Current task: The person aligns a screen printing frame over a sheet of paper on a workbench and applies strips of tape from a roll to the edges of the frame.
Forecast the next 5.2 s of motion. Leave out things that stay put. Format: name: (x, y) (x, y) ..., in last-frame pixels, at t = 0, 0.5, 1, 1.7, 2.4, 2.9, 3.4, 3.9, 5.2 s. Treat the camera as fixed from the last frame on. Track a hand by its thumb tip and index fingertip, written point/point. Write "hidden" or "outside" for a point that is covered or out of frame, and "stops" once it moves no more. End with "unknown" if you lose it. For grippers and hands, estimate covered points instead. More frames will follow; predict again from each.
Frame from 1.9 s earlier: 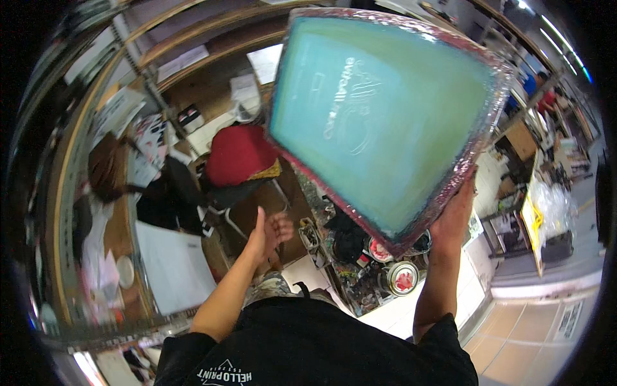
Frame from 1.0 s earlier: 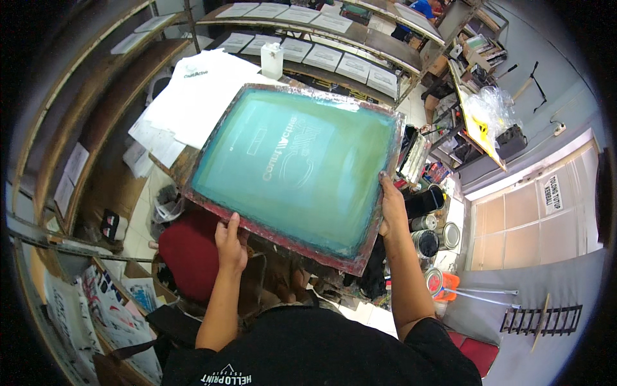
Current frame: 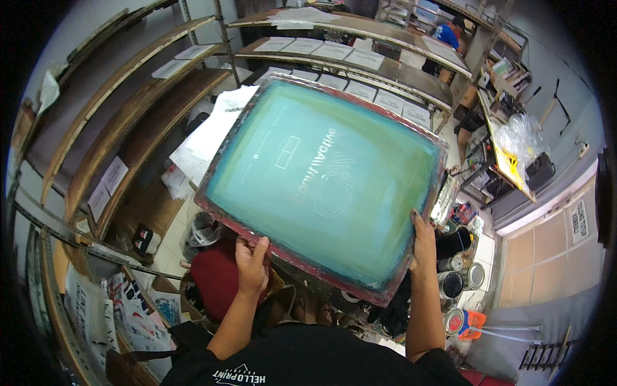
green mesh screen printing frame: (318, 179) (290, 169) (284, 104) (313, 228) (331, 232) (340, 224) (412, 158) (454, 156) (493, 139)
blank white sheet: hidden hidden (363, 208) (363, 208) (363, 208) (363, 208) (363, 208) (347, 191) (352, 199)
left hand: (265, 240)/(255, 228) (217, 222)/(224, 208) (163, 183)/(185, 153) (148, 187)/(235, 182) (254, 207)/(264, 207) (268, 191)/(277, 200) (296, 191)/(295, 187) (355, 248)/(360, 223) (301, 260)/(305, 244)
right hand: (415, 211)/(409, 205) (411, 215)/(392, 206) (411, 195)/(383, 183) (418, 217)/(381, 235) (384, 265)/(387, 266) (391, 253)/(392, 253) (425, 204)/(411, 207) (444, 203)/(429, 200) (455, 180)/(444, 177)

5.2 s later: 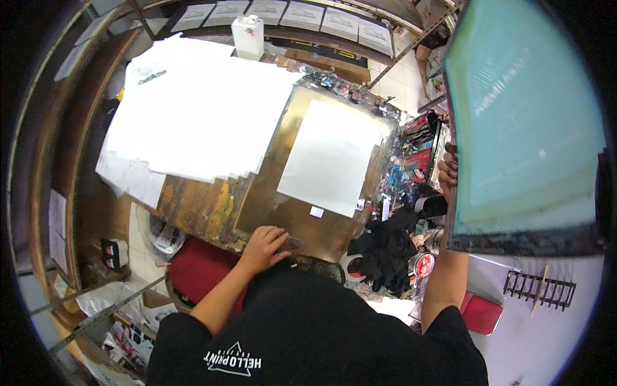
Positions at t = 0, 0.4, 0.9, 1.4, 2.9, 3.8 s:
green mesh screen printing frame: (525, 125) (526, 157) (521, 145) (524, 147) (542, 183) (543, 196)
metal utility knife: (284, 242) (283, 237) (274, 238) (211, 204) stops
left hand: (288, 254)/(287, 235) (285, 253)/(291, 239) (278, 244)/(278, 240) (222, 200)/(217, 186) (321, 213)/(324, 178) (318, 190)/(309, 155)
right hand: (471, 156)/(460, 152) (483, 175)/(474, 172) (478, 173)/(466, 171) (471, 185)/(461, 185) (482, 210)/(472, 207) (482, 217)/(465, 200)

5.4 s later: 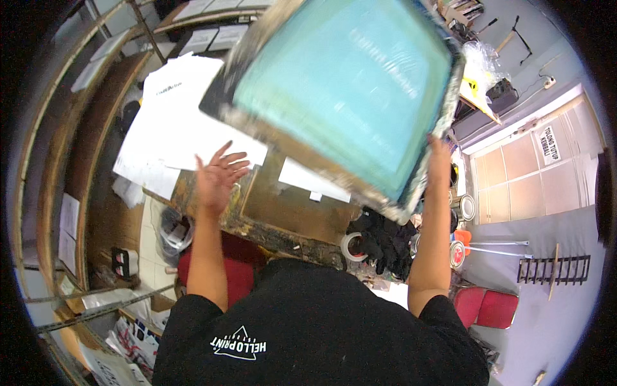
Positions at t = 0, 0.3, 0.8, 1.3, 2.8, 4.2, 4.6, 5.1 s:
green mesh screen printing frame: (352, 87) (310, 146) (310, 172) (308, 165) (312, 152) (326, 153) stops
left hand: (205, 158)/(236, 149) (200, 160)/(222, 165) (242, 192)/(232, 193) (245, 180)/(237, 179) (253, 164)/(238, 167) (270, 170)/(261, 165) stops
right hand: (431, 136)/(428, 138) (373, 175)/(378, 172) (361, 193)/(366, 194) (356, 187)/(363, 188) (355, 177)/(367, 179) (368, 181)/(379, 176) stops

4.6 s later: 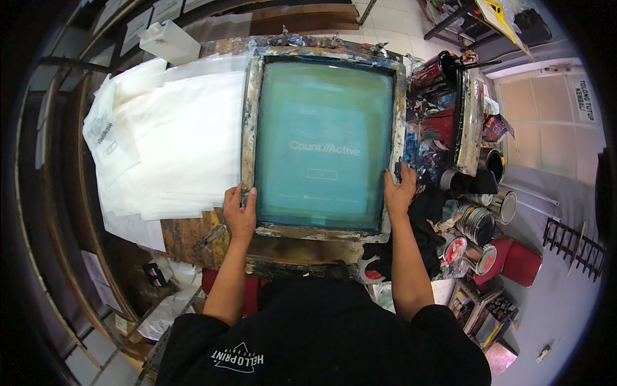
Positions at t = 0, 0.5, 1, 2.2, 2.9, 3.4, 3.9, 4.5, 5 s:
green mesh screen printing frame: (324, 146) (321, 145) (322, 143) (270, 176) (280, 137) (289, 123) (276, 109) (254, 126) (257, 164)
blank white sheet: hidden hidden hidden (320, 158) (309, 133) (196, 149) (191, 141) hidden hidden
white sheet printed with Count//Active logo: (109, 143) (109, 143) (109, 143) (109, 143) (109, 143) (109, 143) (111, 144) (162, 150) (281, 192)
left hand: (254, 190)/(241, 183) (251, 191)/(238, 185) (254, 189)/(243, 185) (288, 200)/(268, 189) (250, 146)/(247, 149) (164, 168)/(159, 169) (149, 151)/(139, 152) (199, 137)/(196, 130) (336, 195)/(320, 169)
right hand: (387, 173)/(401, 162) (384, 174)/(399, 163) (387, 172)/(403, 161) (377, 231)/(365, 198) (415, 200)/(406, 153) (414, 213)/(408, 172) (415, 216)/(410, 170) (401, 215)/(394, 166) (382, 218)/(375, 172)

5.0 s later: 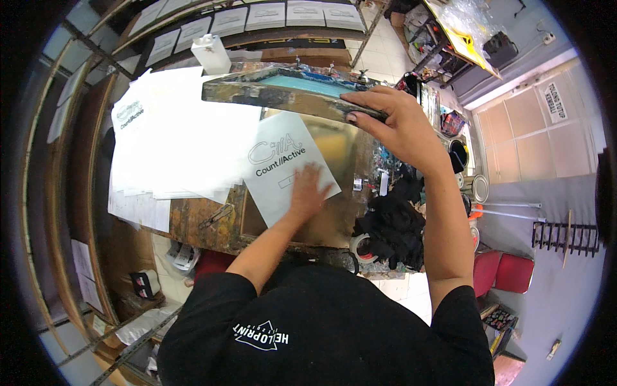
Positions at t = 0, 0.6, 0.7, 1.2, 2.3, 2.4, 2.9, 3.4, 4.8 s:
green mesh screen printing frame: (297, 89) (298, 82) (299, 82) (301, 89) (297, 94) (297, 95) (295, 102) (309, 144) (317, 145)
white sheet printed with Count//Active logo: (287, 171) (316, 145) (318, 147) (319, 150) (317, 152) (317, 152) (317, 154) hidden hidden
left hand: (330, 184)/(318, 164) (334, 167)/(331, 131) (335, 169)/(333, 133) (336, 174)/(330, 141) (319, 189)/(308, 164) unknown
right hand: (359, 118)/(352, 97) (365, 111)/(356, 90) (365, 110)/(357, 90) (361, 112)/(356, 93) (360, 117)/(351, 95) (360, 117)/(351, 95) (353, 127)/(347, 101) (310, 221)/(308, 206) (367, 170)/(380, 161)

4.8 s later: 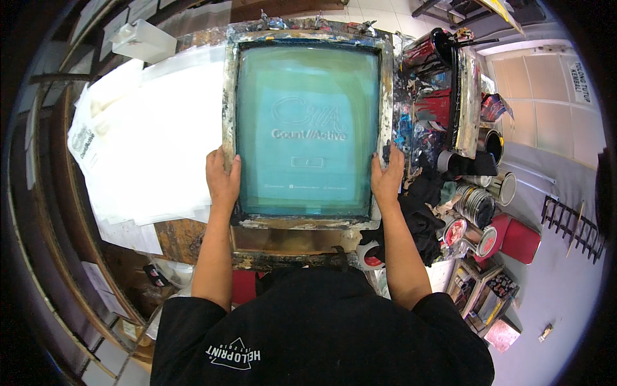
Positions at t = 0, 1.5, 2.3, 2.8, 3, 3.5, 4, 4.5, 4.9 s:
left hand: (237, 158)/(222, 147) (238, 156)/(225, 146) (239, 153)/(225, 141) (239, 155)/(226, 143) (240, 154)/(225, 142) (241, 154)/(225, 143) (241, 150)/(225, 138) (243, 146)/(225, 134) (257, 219)/(244, 212)
right hand: (376, 156)/(392, 144) (378, 155)/(393, 142) (377, 153)/(393, 139) (378, 155)/(393, 141) (378, 155)/(394, 141) (378, 154)/(394, 141) (374, 148)/(392, 135) (374, 146)/(392, 131) (375, 146)/(394, 127)

